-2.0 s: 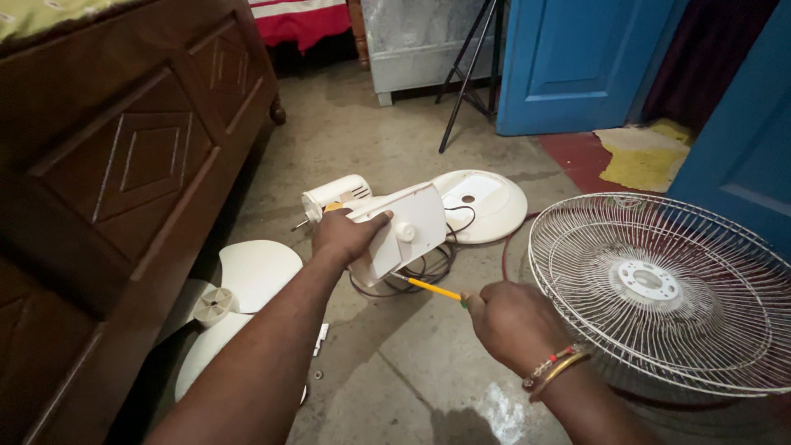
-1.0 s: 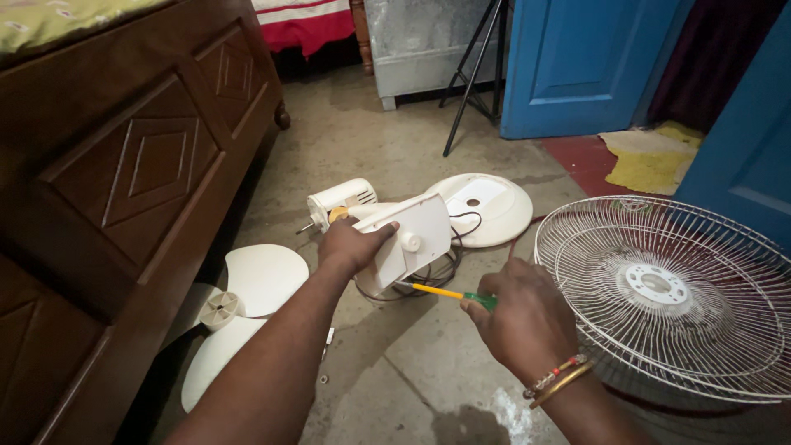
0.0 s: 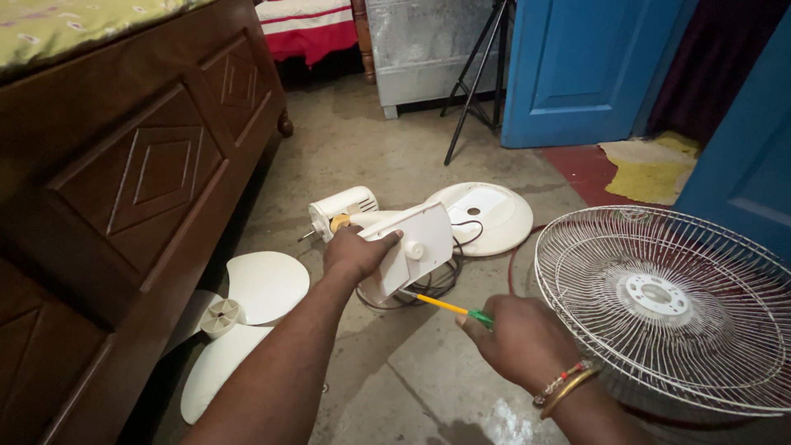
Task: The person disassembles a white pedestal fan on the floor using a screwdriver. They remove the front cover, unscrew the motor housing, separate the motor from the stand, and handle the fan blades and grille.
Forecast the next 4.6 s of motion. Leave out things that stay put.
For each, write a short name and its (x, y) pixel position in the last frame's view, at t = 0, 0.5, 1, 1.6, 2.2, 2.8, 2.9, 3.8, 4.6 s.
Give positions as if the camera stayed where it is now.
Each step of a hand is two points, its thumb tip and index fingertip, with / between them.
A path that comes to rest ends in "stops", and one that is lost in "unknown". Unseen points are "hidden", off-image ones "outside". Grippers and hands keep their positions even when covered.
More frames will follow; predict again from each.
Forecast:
right hand: (463, 323)/(489, 326) (473, 317)/(484, 298) (473, 313)/(488, 293) (475, 314)/(492, 303) (475, 314)/(492, 305) (470, 313)/(495, 323) (471, 318)/(491, 310) (464, 328)/(487, 320) (476, 323)/(487, 317)

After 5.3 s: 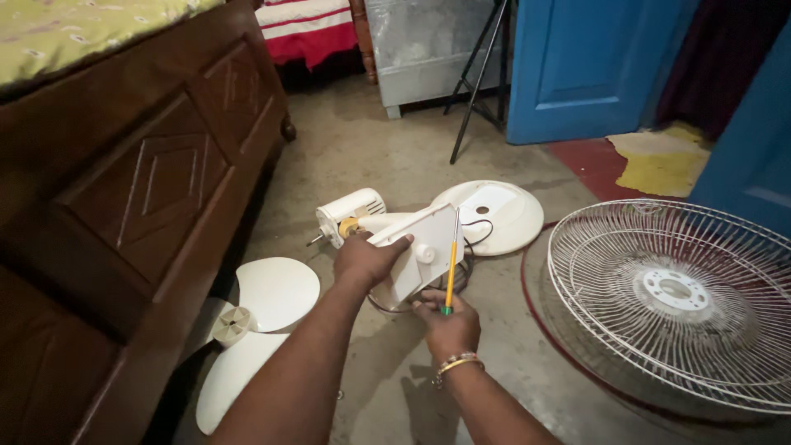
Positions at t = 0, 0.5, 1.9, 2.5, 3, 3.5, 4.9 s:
yellow and green screwdriver: (450, 284) (438, 283) (502, 320) (494, 327) (485, 323) (447, 346) (485, 338)
white fan stand: (388, 226) (386, 229) (412, 264) (418, 277) stops
white rectangular cover plate: (423, 253) (417, 256) (437, 304) (441, 326) stops
left hand: (409, 241)/(380, 242) (409, 244)/(379, 245) (429, 303)/(402, 286) (434, 334)/(406, 325) (450, 325)/(455, 320) (421, 367)/(420, 364) (330, 380)/(324, 371)
right hand: (415, 305)/(425, 297) (408, 302)/(417, 297) (473, 334)/(472, 331) (467, 336)/(468, 334) (460, 332)/(464, 331) (431, 367)/(429, 371) (461, 345)/(468, 358)

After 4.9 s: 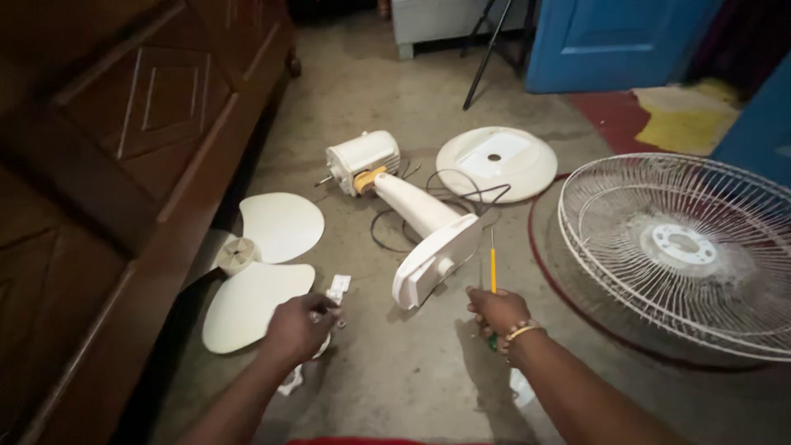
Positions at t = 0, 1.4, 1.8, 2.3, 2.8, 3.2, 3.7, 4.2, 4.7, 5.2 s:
yellow and green screwdriver: (493, 284) (490, 268) (520, 300) (525, 338) (532, 323) (549, 288) (558, 297) (544, 267) (529, 284) (530, 268)
white rectangular cover plate: (445, 263) (465, 269) (497, 295) (499, 304) (502, 314) (504, 310) (524, 308) (537, 282) (548, 273) (548, 273)
left hand: (338, 315)/(332, 307) (423, 271)/(416, 260) stops
right hand: (469, 290)/(474, 303) (461, 276)/(468, 283) (502, 304)/(494, 296) (516, 306)/(499, 299) (519, 308)/(507, 304) (521, 302)/(527, 302) (539, 307)/(577, 299) (520, 286)/(555, 279) (530, 307)/(549, 293) (531, 281)/(539, 270)

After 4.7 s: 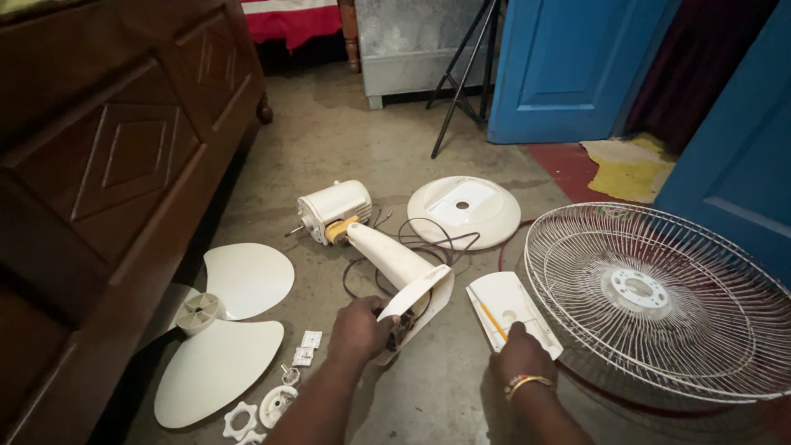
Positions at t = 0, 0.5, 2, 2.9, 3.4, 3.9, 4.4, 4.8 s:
yellow and green screwdriver: (497, 326) (495, 310) hidden (494, 407) stops
white fan stand: (399, 265) (397, 265) (400, 294) (398, 291) (406, 293) (413, 320) (416, 352) (415, 355)
white fan motor: (335, 209) (335, 209) (338, 218) (346, 185) (392, 141) (451, 181) (469, 205) (474, 208)
left hand: (398, 320)/(390, 306) (397, 319)/(388, 307) (353, 239)/(357, 249) (356, 208)/(353, 213) (399, 194)/(384, 183) (437, 246)/(426, 213) (457, 272)/(437, 231) (458, 282)/(442, 242)
right hand: (499, 352)/(515, 337) (498, 326)/(504, 314) (406, 323)/(433, 291) (411, 347)/(426, 296) (405, 346)/(421, 307) (428, 323)/(444, 282) (420, 306)/(445, 254) (419, 307)/(443, 266)

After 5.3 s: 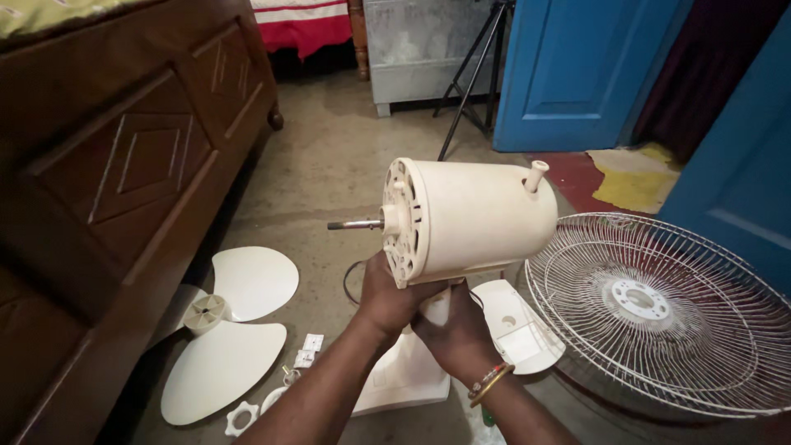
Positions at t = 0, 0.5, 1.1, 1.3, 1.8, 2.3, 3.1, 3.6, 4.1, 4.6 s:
white fan stand: (413, 358) (413, 362) (413, 366) (414, 368) (412, 363) (421, 360) (431, 348) (431, 348) (420, 331) (418, 293)
white fan motor: (467, 220) (464, 217) (456, 214) (463, 219) (460, 149) (473, 180) (435, 158) (386, 165) (334, 188) (331, 213)
left hand: (454, 283)/(442, 252) (452, 276)/(435, 245) (447, 276)/(427, 249) (451, 278)/(430, 249) (446, 230)/(433, 204) (456, 244)/(442, 221) (435, 217)/(443, 209) (406, 213)/(411, 206) (355, 218)/(368, 223) (342, 225)/(353, 231)
right hand: (409, 317)/(442, 272) (407, 319)/(437, 268) (398, 321)/(425, 277) (398, 320)/(432, 282) (405, 324)/(433, 279) (409, 316)/(434, 268) (454, 278)/(451, 252) (453, 325)/(453, 287) (409, 376)/(428, 329) (412, 329)/(443, 317)

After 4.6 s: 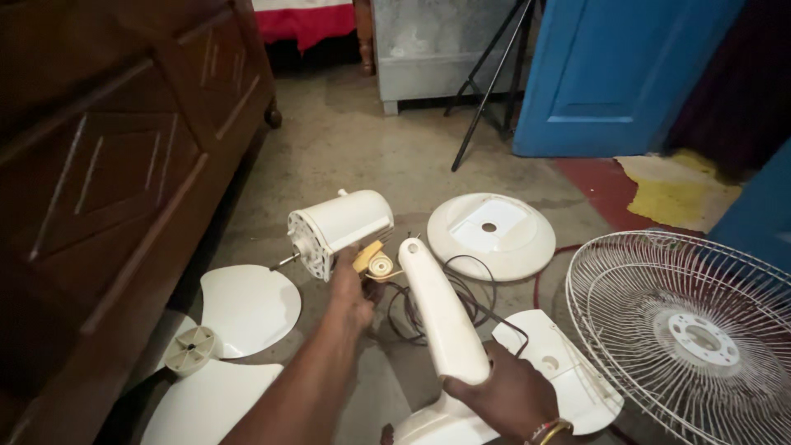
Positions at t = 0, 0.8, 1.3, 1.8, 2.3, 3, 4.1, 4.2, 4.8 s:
white fan stand: (450, 336) (451, 316) (468, 297) (459, 290) (476, 300) stops
white fan motor: (341, 230) (351, 246) (351, 248) (352, 255) stops
white plastic washer: hidden hidden hidden hidden (482, 424) outside outside (397, 444) (340, 414)
left hand: (353, 243)/(366, 249) (366, 258)/(385, 267) (374, 274)/(385, 290) (357, 341)/(363, 353) (323, 413)/(331, 414) outside (309, 412)/(305, 383) (282, 405)/(272, 382) (248, 436)/(257, 407)
right hand: (444, 384)/(478, 363) (446, 326)/(481, 328) (472, 309)/(494, 296) (468, 310)/(480, 282) (490, 421)/(475, 398) outside outside (401, 444)/(405, 435) (366, 419)/(359, 407)

